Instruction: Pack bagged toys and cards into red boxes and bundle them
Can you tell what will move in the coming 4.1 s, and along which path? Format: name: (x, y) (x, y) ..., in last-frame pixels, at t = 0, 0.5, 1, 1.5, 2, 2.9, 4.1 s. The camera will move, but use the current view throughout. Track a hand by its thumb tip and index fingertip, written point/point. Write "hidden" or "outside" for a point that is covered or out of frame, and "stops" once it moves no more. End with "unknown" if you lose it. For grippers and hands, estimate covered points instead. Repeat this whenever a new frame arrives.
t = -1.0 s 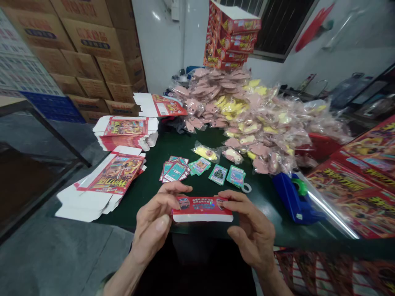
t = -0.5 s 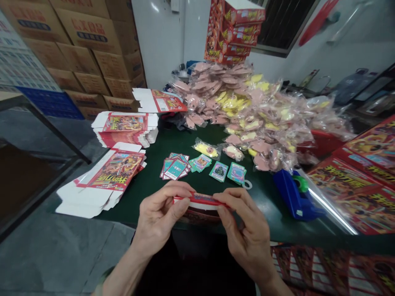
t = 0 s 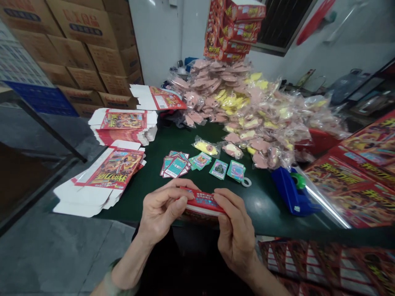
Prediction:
red printed toy box: (202, 206) (196, 205) (204, 203) (204, 194) (206, 195) (211, 196) (213, 200)
left hand: (183, 201)/(192, 203) (199, 213)/(191, 187) (197, 205)/(195, 190) (198, 198)/(197, 191) (201, 198)/(197, 191) (202, 200)/(201, 192) (205, 207)/(220, 199)
right hand: (222, 217)/(216, 198) (219, 217)/(217, 202) (219, 209)/(224, 200) (314, 194)/(313, 196) (314, 190)/(309, 193) (296, 219)/(294, 224) (218, 206)/(218, 228)

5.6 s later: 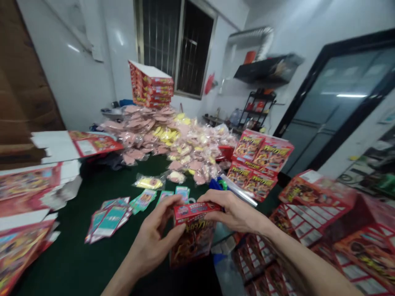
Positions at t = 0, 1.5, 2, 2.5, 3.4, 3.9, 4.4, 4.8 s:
red printed toy box: (15, 255) (15, 255) outside (36, 268) (134, 228) (139, 234) (139, 227) (142, 227)
left hand: (180, 223)/(181, 198) (23, 282)/(26, 268) outside (27, 290)/outside (121, 238)/(118, 231) (127, 250)/(122, 237) (112, 230)/(123, 222) (119, 222)/(120, 211)
right hand: (206, 214)/(196, 207) (166, 185)/(164, 181) outside (23, 242)/(40, 240) (154, 207)/(160, 197) (156, 220)/(153, 204) (165, 210)/(155, 210) (167, 209)/(159, 208)

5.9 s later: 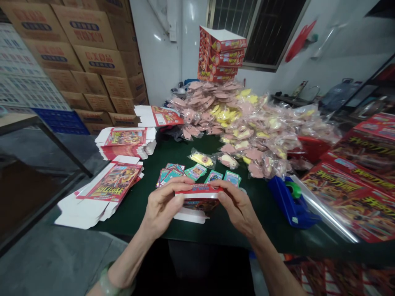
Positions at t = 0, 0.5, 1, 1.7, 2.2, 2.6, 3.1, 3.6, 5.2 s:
left hand: (182, 196)/(192, 191) (189, 193)/(195, 191) (189, 202)/(197, 188) (191, 199)/(178, 177) (193, 197)/(183, 180) unknown
right hand: (219, 193)/(211, 186) (219, 195)/(210, 191) (217, 200)/(212, 188) (314, 205)/(313, 207) (315, 204)/(312, 204) (307, 215)/(310, 213) (234, 210)/(252, 184) (205, 197)/(224, 179) (221, 155)/(218, 149)

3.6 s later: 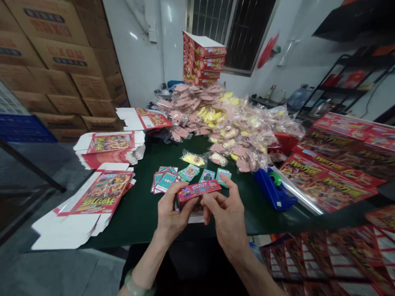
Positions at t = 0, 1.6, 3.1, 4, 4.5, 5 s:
red printed toy box: (197, 196) hidden hidden (164, 218) hidden hidden
bagged yellow toy: (193, 159) (193, 159) (192, 154) (209, 169) (193, 155) (193, 155)
bagged pink toy: hidden hidden hidden hidden (259, 158) (253, 169)
right hand: (206, 193)/(220, 175) (216, 153)/(212, 148) (196, 147)/(197, 148) (212, 163)/(212, 161) (257, 161)/(266, 153) (253, 174)/(250, 173)

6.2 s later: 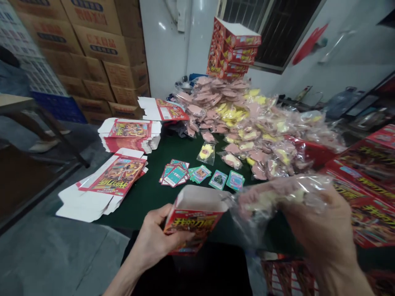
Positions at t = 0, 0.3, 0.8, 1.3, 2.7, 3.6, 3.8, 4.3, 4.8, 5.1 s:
red printed toy box: (194, 222) (197, 234) (197, 226) (198, 211) (180, 207) (158, 204) (156, 205) (155, 210) stops
bagged pink toy: (213, 209) (220, 210) (241, 211) (224, 203) (184, 196) hidden hidden (159, 212) stops
left hand: (192, 233)/(189, 221) (202, 242)/(201, 224) (200, 235)/(199, 219) (198, 230)/(191, 195) (188, 224)/(179, 192) (155, 208)/(146, 199) (153, 211)/(144, 204) (152, 217)/(144, 218) (150, 220)/(141, 229) (154, 219)/(144, 226)

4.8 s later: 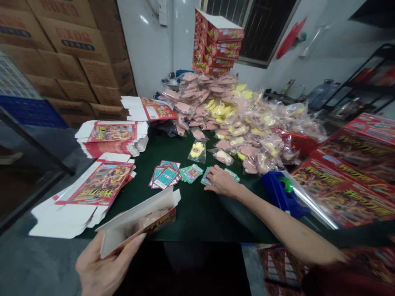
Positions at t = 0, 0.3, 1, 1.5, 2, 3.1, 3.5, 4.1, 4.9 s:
red printed toy box: (141, 222) (142, 222) (145, 220) (179, 216) (181, 223) (177, 208) (175, 210) (178, 209) (172, 215)
bagged pink toy: (147, 223) (147, 222) (145, 221) (172, 219) hidden hidden hidden hidden hidden
teal card with pink picture: hidden hidden hidden (237, 192) (186, 210) hidden hidden hidden hidden
teal card with dark picture: (207, 176) (207, 176) (209, 179) (261, 194) (173, 235) (173, 200) (174, 199) hidden hidden
left hand: (137, 230)/(127, 242) (141, 229)/(131, 238) (142, 231)/(134, 228) (168, 230)/(164, 214) (177, 232)/(161, 202) (153, 212)/(158, 204) (154, 209)/(165, 199) (158, 210)/(180, 193) (148, 208)/(152, 204)
right hand: (206, 186)/(209, 179) (209, 186)/(209, 181) (207, 186)/(209, 189) (254, 176)/(266, 161) (214, 211)/(198, 208) (199, 204)/(197, 189) (198, 203)/(195, 190) (203, 198)/(196, 194) (199, 213)/(191, 203)

